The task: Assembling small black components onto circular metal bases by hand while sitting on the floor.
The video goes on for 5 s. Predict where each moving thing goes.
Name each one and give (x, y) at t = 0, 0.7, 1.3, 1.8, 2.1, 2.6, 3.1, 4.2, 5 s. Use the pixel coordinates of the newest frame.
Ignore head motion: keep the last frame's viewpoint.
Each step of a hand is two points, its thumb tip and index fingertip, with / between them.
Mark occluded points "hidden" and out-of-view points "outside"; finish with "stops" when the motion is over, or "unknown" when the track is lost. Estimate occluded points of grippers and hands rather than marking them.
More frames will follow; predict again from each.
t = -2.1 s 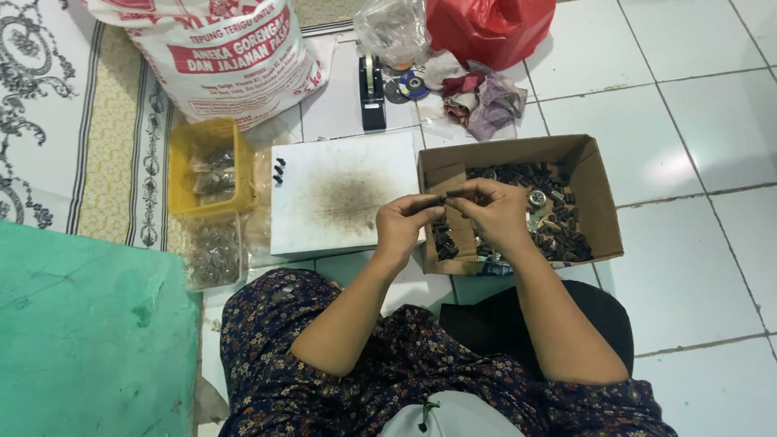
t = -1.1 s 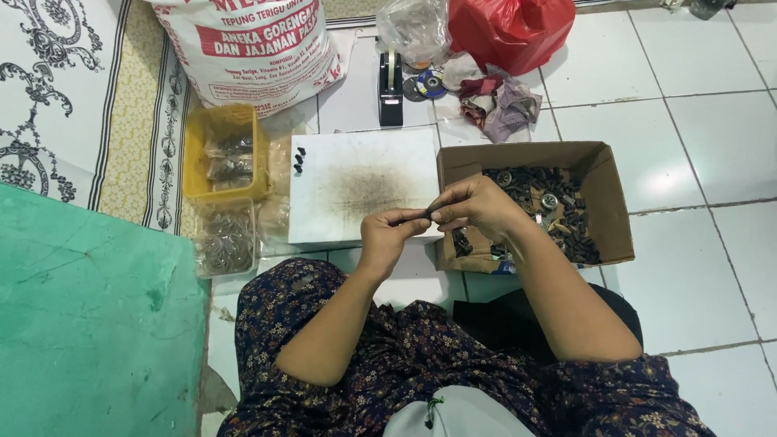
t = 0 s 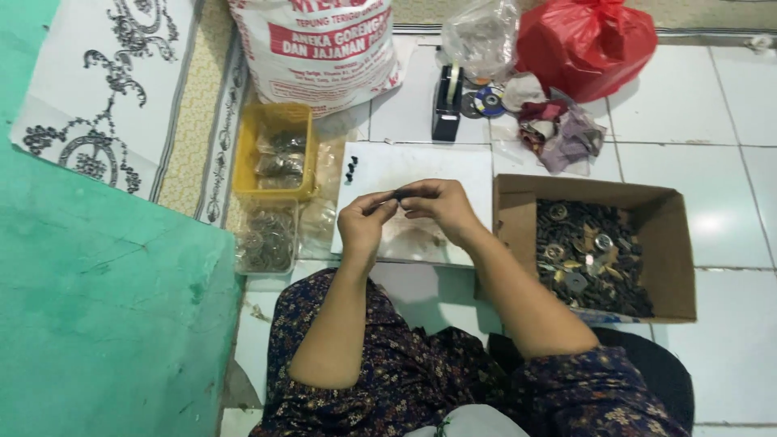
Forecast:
small black component: (398, 194) (343, 179) (362, 181) stops
left hand: (395, 205)/(390, 195) (337, 192)/(327, 178) (338, 190)/(327, 179) (446, 199)/(443, 181) (531, 243)/(537, 229) (553, 266)/(549, 257) (566, 253)/(564, 243) (556, 226)/(548, 218) (548, 232)/(534, 221)
right hand: (404, 205)/(404, 191) (351, 188)/(354, 182) (362, 189)/(361, 181) (459, 202)/(460, 191) (578, 251)/(586, 245) (591, 261)/(588, 253) (581, 251)/(583, 245) (549, 256)/(557, 253) (559, 235)/(568, 230)

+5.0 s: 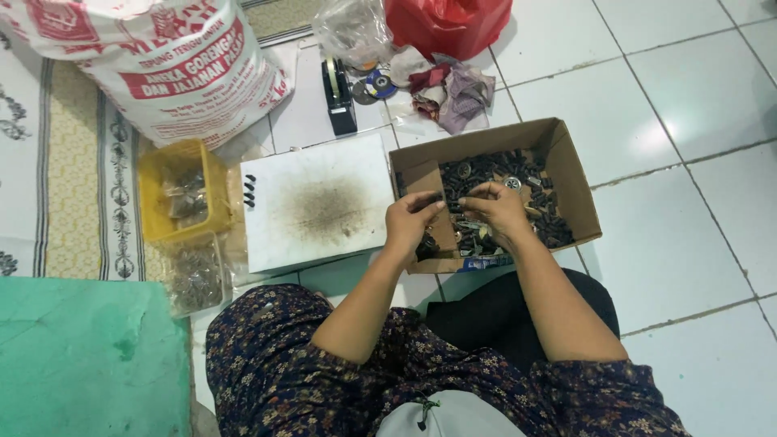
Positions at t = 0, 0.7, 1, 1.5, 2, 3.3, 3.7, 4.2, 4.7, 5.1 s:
small black component: (437, 198) (389, 217) (384, 213) (375, 212) (381, 217) (263, 220) (255, 210) (260, 205) (253, 212) (253, 212)
left hand: (442, 205)/(432, 196) (398, 226)/(390, 213) (395, 220)/(387, 209) (387, 218)/(382, 210) (391, 223)/(384, 215) (254, 230)/(250, 219) (261, 211)/(254, 209) (266, 206)/(262, 206) (263, 193)/(251, 188) (415, 186)/(415, 174)
right hand: (461, 203)/(470, 195) (407, 212)/(408, 199) (396, 208)/(397, 194) (393, 214)/(386, 204) (393, 216)/(396, 205) (275, 227)/(274, 215) (273, 214)/(270, 207) (278, 211)/(272, 203) (301, 216)/(299, 207) (473, 192)/(472, 183)

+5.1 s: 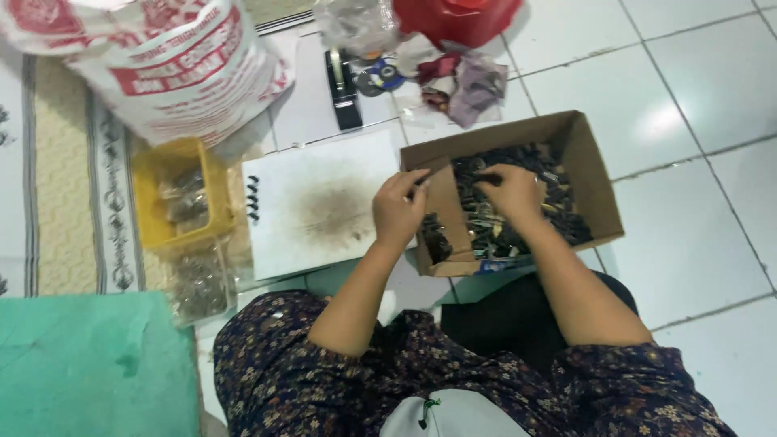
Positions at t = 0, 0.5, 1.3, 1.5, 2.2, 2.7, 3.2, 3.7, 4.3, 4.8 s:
left hand: (427, 183)/(427, 170) (502, 224)/(504, 217) (504, 197)/(499, 189) (498, 190)/(495, 184) (486, 192)/(485, 181) (497, 198)/(494, 189) (498, 197)/(502, 183) (499, 195)/(499, 188) (496, 202)/(489, 187) (485, 209)/(477, 183)
right hand: (486, 187)/(484, 177) (525, 203)/(526, 199) (505, 199)/(506, 189) (503, 198)/(506, 185) (511, 198)/(513, 196) (502, 191)/(505, 185) (504, 194)/(505, 180) (506, 193)/(507, 184) (520, 179)/(526, 171) (491, 200)/(497, 181)

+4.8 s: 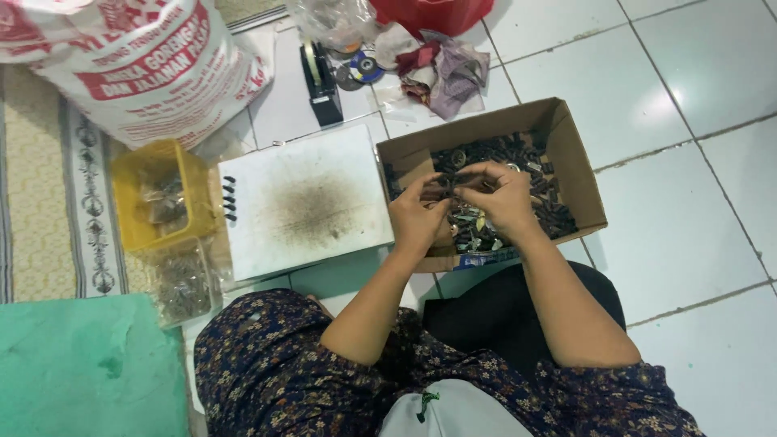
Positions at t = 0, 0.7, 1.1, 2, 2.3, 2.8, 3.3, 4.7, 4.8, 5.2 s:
small black component: (449, 189) (360, 219) (336, 228) (341, 219) (340, 221) (350, 219) (346, 219) (355, 223) stops
left hand: (449, 202)/(439, 175) (367, 224)/(346, 196) (352, 227)/(326, 197) (351, 225)/(325, 200) (353, 225)/(328, 199) (358, 226)/(339, 205) (358, 225)/(340, 205) (362, 230)/(344, 201) stops
right hand: (455, 192)/(461, 173) (368, 215)/(365, 197) (347, 226)/(337, 214) (356, 213)/(358, 204) (353, 215)/(353, 209) (358, 212)/(365, 208) (365, 215)/(367, 204) (365, 217)/(370, 214) (365, 218)/(371, 214) (359, 220)/(367, 216)

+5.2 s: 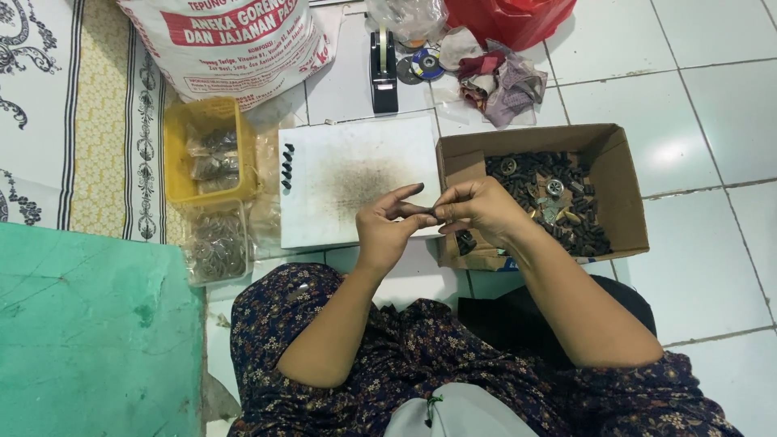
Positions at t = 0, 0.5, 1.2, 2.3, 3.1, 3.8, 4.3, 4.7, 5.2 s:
small black component: (435, 212) (359, 187) (288, 145) (302, 146) stops
left hand: (435, 220)/(419, 188) (363, 196)/(350, 172) (280, 159)/(273, 145) (485, 196)/(489, 185) (522, 204)/(527, 203) (514, 203)/(509, 193) (505, 196)/(498, 190) (495, 191)/(491, 189) (494, 204)/(489, 193)
right hand: (431, 212)/(437, 210) (370, 196)/(372, 184) (304, 149)/(304, 145) (515, 172)/(516, 163) (546, 217)/(540, 211) (532, 206)/(535, 199) (510, 226)/(508, 216) (506, 229)/(511, 223) (513, 212)/(515, 208)

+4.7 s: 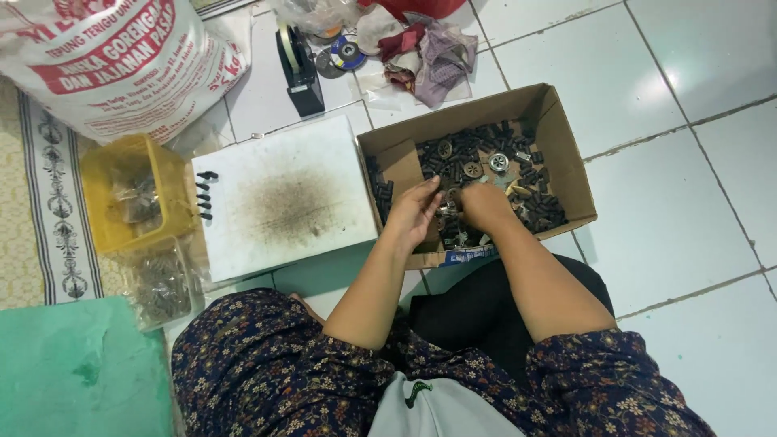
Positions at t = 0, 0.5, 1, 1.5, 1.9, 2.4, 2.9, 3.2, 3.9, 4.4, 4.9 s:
small black component: hidden (438, 202) (407, 200) (357, 215) (350, 221) (360, 224) (363, 224) (343, 211) (234, 198) (213, 182) (219, 180)
left hand: (438, 181)/(435, 180) (436, 197)/(433, 184) (400, 203)/(403, 196) (361, 216)/(366, 207) (358, 219)/(363, 211) (365, 221)/(370, 212) (368, 221)/(372, 214) (349, 214)/(354, 205) (218, 213)/(213, 206) (215, 199)/(209, 186) (219, 197)/(213, 185)
right hand: (464, 216)/(469, 209) (465, 199)/(467, 194) (424, 198)/(427, 184) (371, 212)/(368, 198) (365, 219)/(357, 207) (373, 221)/(371, 207) (375, 220)/(371, 211) (360, 212)/(357, 197) (254, 202)/(255, 193) (237, 184)/(235, 177) (240, 183)/(241, 175)

